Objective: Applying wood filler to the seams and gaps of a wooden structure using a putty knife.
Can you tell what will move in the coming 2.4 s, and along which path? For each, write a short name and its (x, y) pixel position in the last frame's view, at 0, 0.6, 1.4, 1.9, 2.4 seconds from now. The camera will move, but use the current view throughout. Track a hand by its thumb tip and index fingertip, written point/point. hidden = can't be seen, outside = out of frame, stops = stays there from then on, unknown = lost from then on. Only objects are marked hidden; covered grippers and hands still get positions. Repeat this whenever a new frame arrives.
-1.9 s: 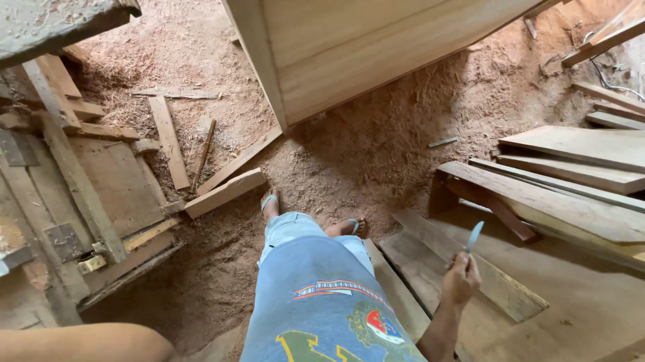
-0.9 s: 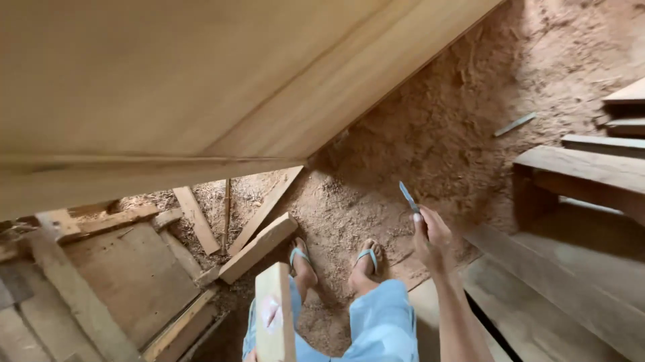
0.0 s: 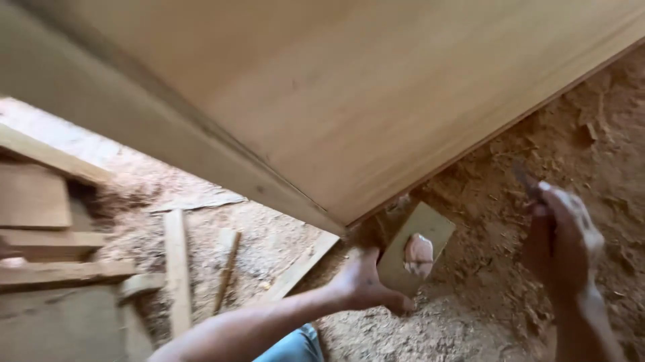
thin metal putty blade: (539, 197) (510, 276) (462, 268) (490, 290) (504, 301)
small wooden board with pink filler: (415, 251) (394, 234) (394, 253) stops
left hand: (410, 310)/(396, 251) (388, 290)/(371, 241) (373, 284)/(380, 271) (379, 294)/(365, 263) (376, 298)/(362, 255)
right hand: (534, 209)/(540, 194) (476, 272)/(464, 258) (462, 273)/(458, 257) (459, 284)/(449, 276) (449, 287)/(440, 277)

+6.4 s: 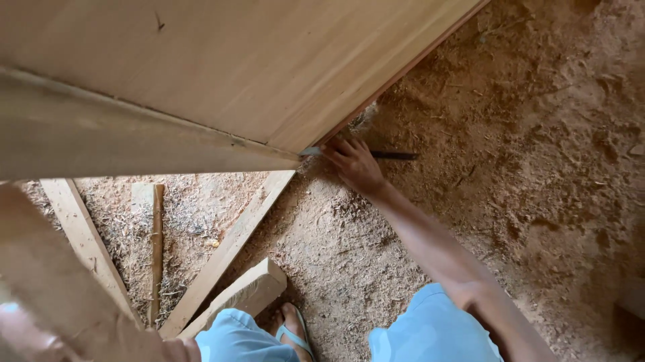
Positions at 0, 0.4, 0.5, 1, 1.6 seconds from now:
thin metal putty blade: (359, 154) (417, 140) (422, 134) (365, 290) (370, 302)
small wooden board with pink filler: hidden (176, 298) (219, 283) (231, 284) (233, 282)
right hand: (334, 163)/(320, 148) (405, 132)/(393, 128) (423, 139)/(415, 126) (344, 287)/(313, 297) (322, 302)/(287, 307)

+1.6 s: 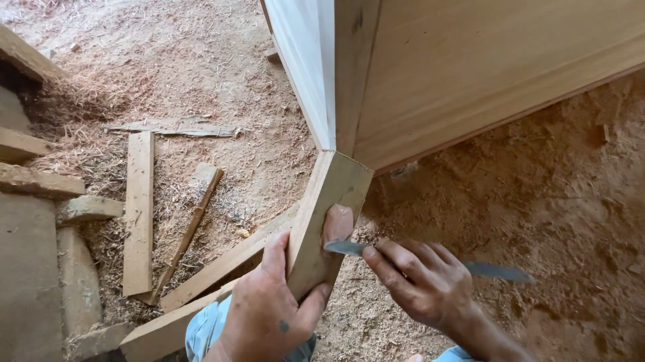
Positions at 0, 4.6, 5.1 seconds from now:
thin metal putty blade: (428, 261) (393, 187) (387, 188)
right hand: (382, 265)/(366, 250) (369, 182)/(363, 173) (368, 185)/(358, 176)

